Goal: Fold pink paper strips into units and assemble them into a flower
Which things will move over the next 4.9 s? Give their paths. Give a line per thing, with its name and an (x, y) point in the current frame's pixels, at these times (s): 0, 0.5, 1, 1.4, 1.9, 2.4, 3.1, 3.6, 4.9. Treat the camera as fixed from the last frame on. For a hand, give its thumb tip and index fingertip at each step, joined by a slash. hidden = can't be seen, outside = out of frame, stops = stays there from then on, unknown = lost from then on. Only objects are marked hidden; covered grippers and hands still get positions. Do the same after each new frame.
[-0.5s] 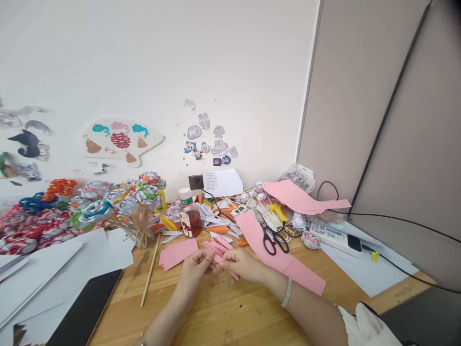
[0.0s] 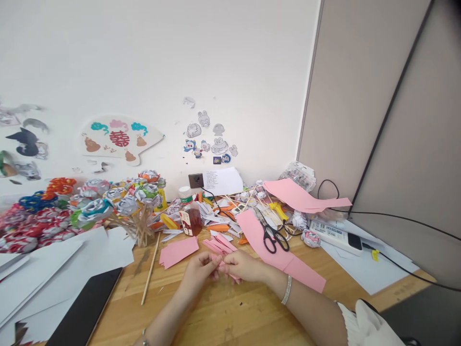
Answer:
narrow folded pink paper unit: (222, 265) (217, 258) (214, 254) (214, 252) (214, 251) (214, 251) (215, 252) (219, 255) (223, 240)
left hand: (225, 257)/(220, 267) (214, 248)/(210, 262) (208, 243)/(205, 257) (205, 242)/(202, 255) (205, 241)/(203, 255) (203, 243)/(199, 254) (210, 245)/(208, 256) (218, 250)/(217, 259) (185, 250)/(189, 257)
right hand: (217, 269)/(227, 278) (219, 262)/(229, 275) (222, 255)/(230, 267) (224, 253)/(229, 263) (225, 250)/(228, 261) (226, 248)/(229, 259) (225, 250)/(226, 261) (224, 253)/(224, 264) (237, 244)/(234, 249)

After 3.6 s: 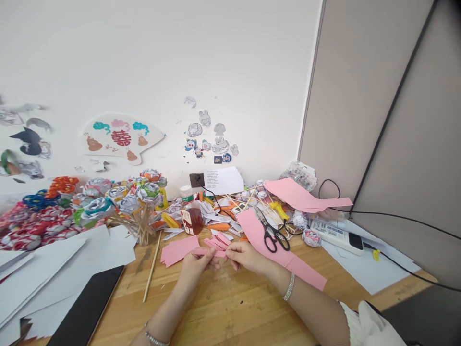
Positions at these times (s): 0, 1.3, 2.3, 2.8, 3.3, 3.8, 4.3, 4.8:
narrow folded pink paper unit: (220, 254) (224, 239) stops
pink paper strip: (179, 250) (183, 248) (218, 279) (214, 294) (217, 268) (217, 275) stops
left hand: (219, 248)/(218, 258) (187, 248)/(190, 255) (221, 252)/(223, 256) (226, 262)/(223, 254) (224, 259)/(225, 257) (228, 259)/(229, 262) (231, 261)/(230, 268) (230, 260)/(228, 268)
right hand: (225, 252)/(225, 262) (238, 243)/(235, 248) (224, 260)/(223, 263) (224, 262)/(226, 263) (226, 248)/(230, 256) (223, 257)/(226, 254) (223, 254)/(230, 256) (225, 250)/(225, 253)

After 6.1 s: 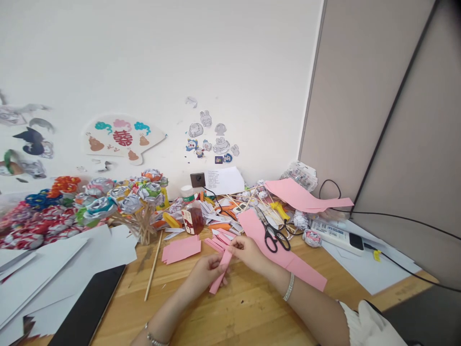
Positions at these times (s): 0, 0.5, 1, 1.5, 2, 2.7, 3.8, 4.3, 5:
pink paper strip: (220, 271) (221, 271) (224, 262) (226, 255) (227, 251) (226, 245) (227, 251) (226, 253) (223, 262)
left hand: (231, 263)/(230, 269) (231, 272)/(225, 273) (229, 281)/(225, 279) (231, 279)/(226, 280) (225, 259)/(224, 274) (223, 253)/(222, 269) (228, 262)/(228, 272) stops
right hand: (228, 248)/(230, 251) (228, 249)/(229, 252) (232, 244)/(233, 248) (236, 236)/(238, 239) (237, 233)/(239, 238) (233, 237)/(232, 242) (221, 257)/(220, 248) (223, 252)/(225, 262) (223, 251)/(226, 260)

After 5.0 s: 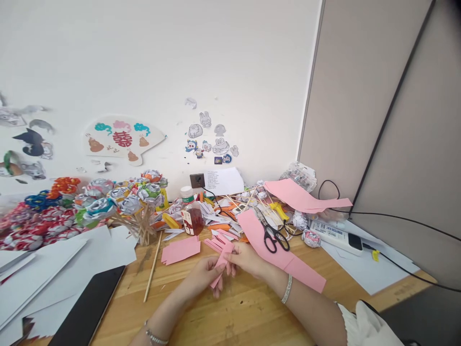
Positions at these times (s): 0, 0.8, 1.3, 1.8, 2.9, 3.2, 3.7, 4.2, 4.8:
pink paper strip: (222, 263) (222, 257) (222, 256) (222, 249) (222, 264) (221, 262) (219, 270) (219, 268) (219, 272)
left hand: (228, 262)/(226, 275) (227, 266)/(218, 275) (224, 263)/(216, 272) (221, 257)/(216, 261) (229, 261)/(230, 265) (230, 260)/(228, 259) (225, 253)/(228, 264) stops
right hand: (222, 252)/(225, 261) (227, 246)/(234, 258) (226, 249)/(230, 255) (231, 238)/(237, 249) (227, 246)/(225, 253) (227, 245)/(222, 252) (225, 252)/(222, 247) (229, 245)/(225, 253) (224, 250)/(224, 254)

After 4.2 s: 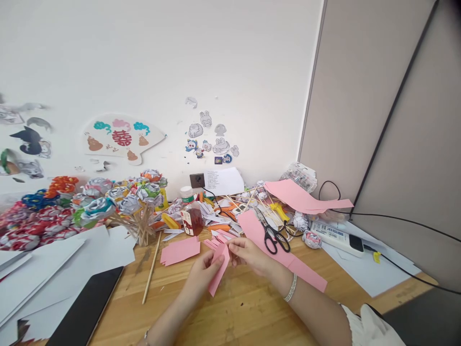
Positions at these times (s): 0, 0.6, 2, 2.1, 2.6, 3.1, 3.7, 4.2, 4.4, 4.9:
pink paper strip: (219, 269) (220, 273) (220, 274) (219, 274) (219, 276) (218, 277) (223, 286) (216, 246) (214, 250) (218, 244)
left hand: (227, 255)/(225, 262) (228, 256)/(226, 264) (226, 256)/(226, 264) (226, 256)/(226, 265) (226, 258)/(220, 270) (225, 257)/(224, 267) (222, 255)/(220, 260) (207, 245)/(197, 245) (212, 248)/(205, 241) (215, 248)/(215, 247)
right hand: (230, 246)/(225, 254) (225, 251)/(225, 255) (225, 251)/(228, 256) (225, 252)/(229, 256) (226, 250)/(228, 255) (224, 252)/(221, 253) (225, 259)/(217, 245) (234, 241)/(229, 236) (223, 263)/(215, 254) (224, 262)/(215, 259)

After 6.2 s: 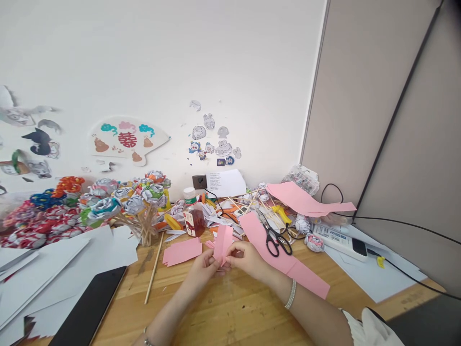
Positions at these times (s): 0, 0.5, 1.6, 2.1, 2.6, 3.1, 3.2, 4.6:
pink paper strip: (223, 244) (222, 243) (220, 244) (221, 260) (221, 272) (221, 273) (221, 273) (223, 278)
left hand: (228, 257)/(228, 256) (231, 259)/(228, 258) (229, 258)/(224, 260) (224, 251)/(220, 262) (228, 257)/(228, 264) (228, 257)/(230, 260) (228, 257)/(229, 263) (231, 260)/(227, 271)
right hand: (226, 259)/(225, 259) (227, 258)/(224, 256) (228, 255)/(226, 241) (227, 257)/(225, 247) (230, 245)/(227, 255) (230, 246)/(226, 252) (230, 248)/(226, 252) (226, 258)/(227, 260)

